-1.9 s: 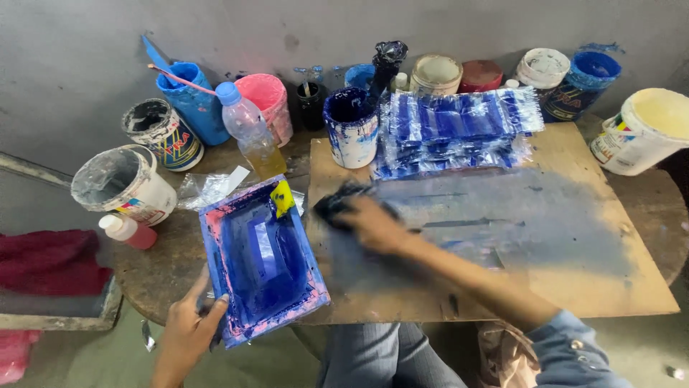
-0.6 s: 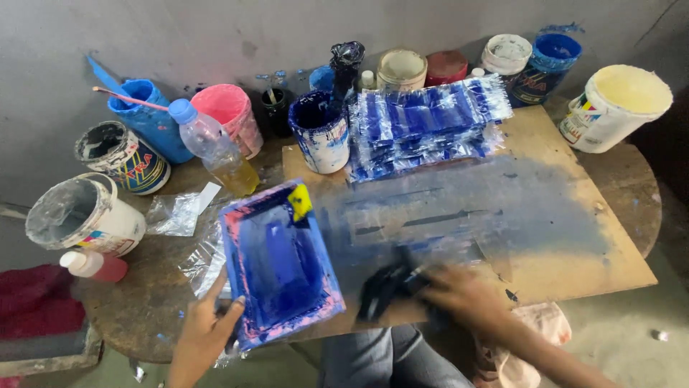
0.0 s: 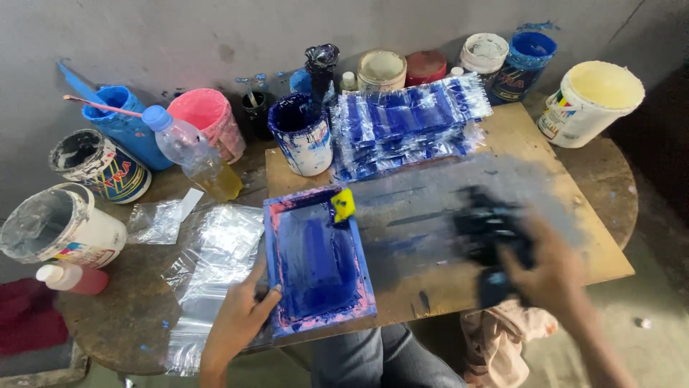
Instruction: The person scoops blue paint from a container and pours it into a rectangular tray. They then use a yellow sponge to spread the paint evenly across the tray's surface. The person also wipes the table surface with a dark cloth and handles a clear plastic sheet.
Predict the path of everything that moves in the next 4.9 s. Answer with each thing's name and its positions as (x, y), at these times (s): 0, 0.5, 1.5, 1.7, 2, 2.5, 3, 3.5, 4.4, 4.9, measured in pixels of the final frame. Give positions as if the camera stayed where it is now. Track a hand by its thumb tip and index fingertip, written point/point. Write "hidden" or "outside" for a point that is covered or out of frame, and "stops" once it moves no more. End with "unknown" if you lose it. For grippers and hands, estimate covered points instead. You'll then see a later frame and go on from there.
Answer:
blue rectangular screen frame tray: (318, 260) (306, 253) (344, 257) (357, 259) (364, 262) (366, 249) stops
yellow sponge squeegee: (342, 205) (328, 196) (370, 207) (382, 211) (387, 217) (385, 202) stops
dark cloth rag: (493, 235) (368, 347) (539, 305) (490, 249) (503, 234) (520, 211) (493, 142) (538, 166) (428, 289) (306, 324)
left hand: (280, 286)/(269, 246) (265, 286)/(250, 245) (307, 278)/(306, 247) (320, 280)/(313, 240) (328, 281)/(316, 244) (335, 270)/(311, 240) (308, 276)/(294, 246) (313, 279)/(294, 246) (394, 337)/(379, 277) (293, 339)/(289, 330)
right hand: (501, 249)/(514, 206) (403, 349)/(374, 335) (555, 310)/(530, 280) (498, 268)/(490, 229) (505, 259)/(495, 229) (529, 227)/(517, 198) (491, 149)/(484, 129) (533, 177)/(551, 162) (435, 294)/(445, 257) (301, 311)/(307, 311)

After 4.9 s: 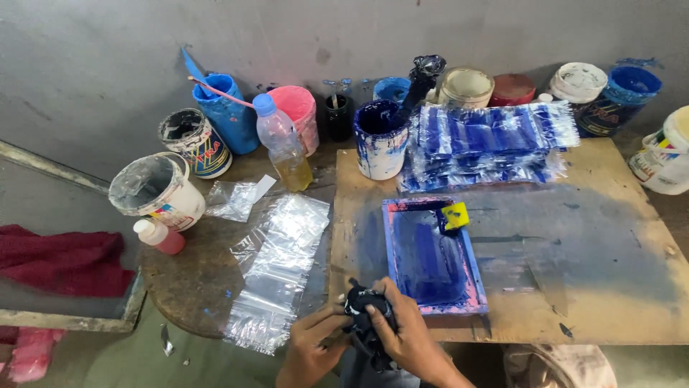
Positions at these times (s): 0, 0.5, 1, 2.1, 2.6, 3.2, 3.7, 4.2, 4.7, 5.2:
dark cloth rag: (369, 318) (342, 285) (339, 294) (310, 316) (307, 293) (312, 270) (329, 222) (338, 150) (333, 164) (333, 164)
left hand: (353, 330)/(350, 320) (308, 296)/(303, 264) (324, 302)/(327, 290) (286, 303)/(301, 264) (293, 254)/(322, 245) (282, 244)/(306, 253) (308, 192)/(311, 203) (359, 169)/(340, 144) (308, 241)/(293, 228) (301, 242)/(293, 235)
right hand: (368, 303)/(372, 305) (366, 271)/(363, 250) (356, 271)/(347, 263) (315, 321)/(302, 305) (315, 298)/(320, 258) (351, 292)/(332, 266) (366, 302)/(360, 296) (445, 279)/(433, 278) (479, 273)/(479, 253) (466, 267)/(473, 241)

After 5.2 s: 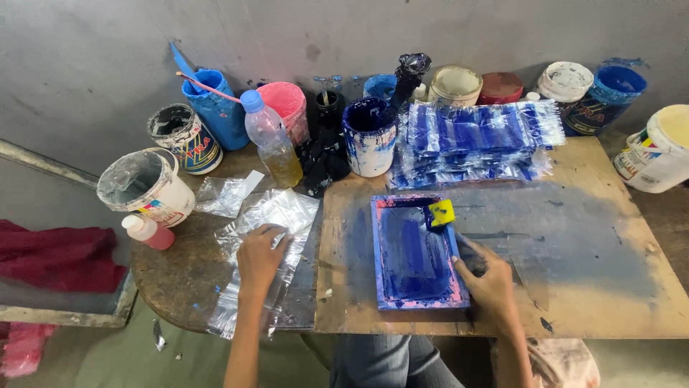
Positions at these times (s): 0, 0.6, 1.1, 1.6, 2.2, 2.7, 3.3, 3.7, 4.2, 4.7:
blue rectangular screen frame tray: (419, 251) (464, 248) (594, 220) (594, 210) (597, 205) stops
yellow sponge squeegee: (441, 212) (488, 211) (628, 188) (618, 177) stops
clear plastic sheet: (251, 259) (245, 257) (247, 256) (237, 249) (429, 248) (441, 228) (449, 227) (446, 226) (441, 226) (447, 229)
left hand: (291, 236)/(284, 230) (284, 238)/(280, 226) (280, 243)/(282, 231) (246, 214)/(241, 207) (436, 216)/(433, 209) (394, 188)/(386, 202) (394, 206)/(390, 188) (402, 233)/(404, 216) (399, 231)/(400, 216) (397, 232)/(398, 216)
right hand: (453, 261)/(460, 236) (493, 264)/(523, 241) (630, 234)/(668, 217) (639, 218)/(669, 199) (426, 257)/(427, 183) (492, 217)/(486, 208) (485, 217)/(486, 187) (444, 242)/(438, 211) (472, 249)/(468, 202) (499, 244)/(497, 201)

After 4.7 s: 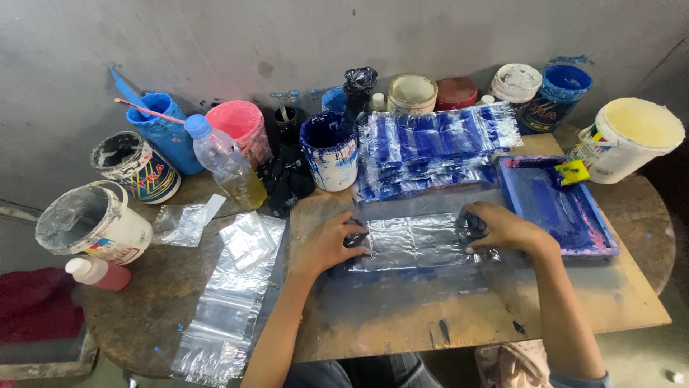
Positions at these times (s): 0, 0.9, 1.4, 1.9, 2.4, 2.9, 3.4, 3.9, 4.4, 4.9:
blue rectangular screen frame tray: (556, 207) (556, 207) (552, 209) (540, 219) (368, 253) (344, 251) stops
yellow sponge squeegee: (573, 172) (573, 172) (574, 174) (564, 179) (391, 202) (366, 210) (368, 210) (368, 210) (370, 208) (359, 196)
left hand: (366, 249)/(366, 232) (365, 233)/(363, 222) (361, 227)/(358, 218) (351, 216)/(347, 210) (307, 194)/(310, 198) (310, 202)/(303, 202) (310, 201)/(304, 201) (311, 203)/(306, 199) (320, 195)/(325, 198) (327, 199)/(330, 202)
right hand: (469, 251)/(463, 207) (590, 216)/(584, 177) (595, 217)/(578, 177) (590, 225)/(575, 185) (407, 248)/(403, 210) (378, 255)/(373, 220) (378, 253)/(372, 218) (377, 248)/(376, 217) (370, 215)/(372, 195) (365, 201)/(362, 189)

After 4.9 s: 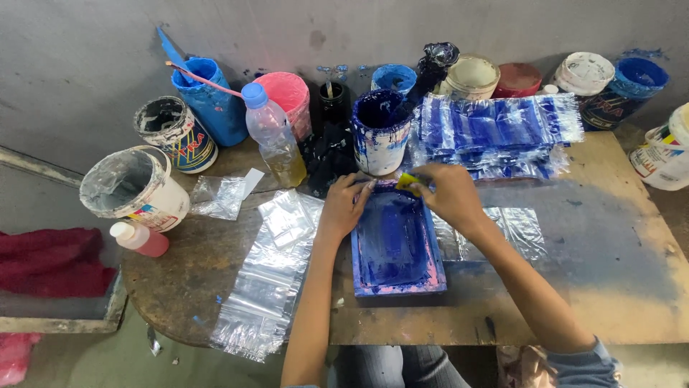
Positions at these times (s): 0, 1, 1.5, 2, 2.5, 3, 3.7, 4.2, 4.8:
yellow sponge squeegee: (409, 182) (399, 197) (405, 218) (405, 243) (392, 255) (394, 194) (386, 198) (387, 225) (395, 258)
right hand: (414, 189)/(411, 176) (411, 198)/(407, 197) (418, 223)/(411, 219) (418, 251)/(412, 245) (396, 271)/(398, 258) (402, 195)/(399, 188) (396, 201)/(393, 198) (398, 227)/(394, 226) (411, 257)/(401, 256)

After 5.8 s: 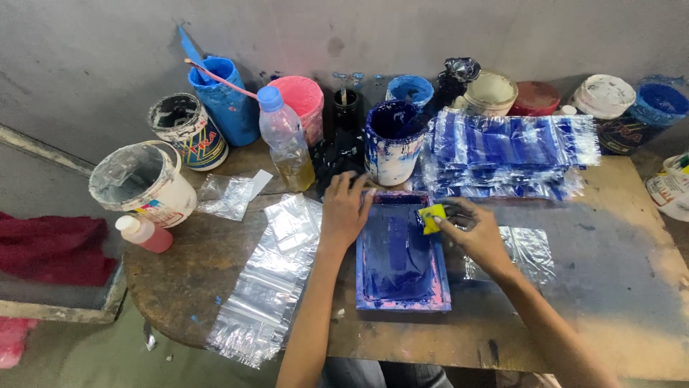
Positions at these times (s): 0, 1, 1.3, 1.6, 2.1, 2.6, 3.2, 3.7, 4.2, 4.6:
left hand: (372, 190)/(367, 178) (369, 210)/(354, 206) stops
right hand: (437, 222)/(439, 199) (454, 211)/(459, 204) (445, 214)/(457, 212) (443, 217)/(457, 215) (449, 237)/(451, 217) (449, 250)/(446, 229) stops

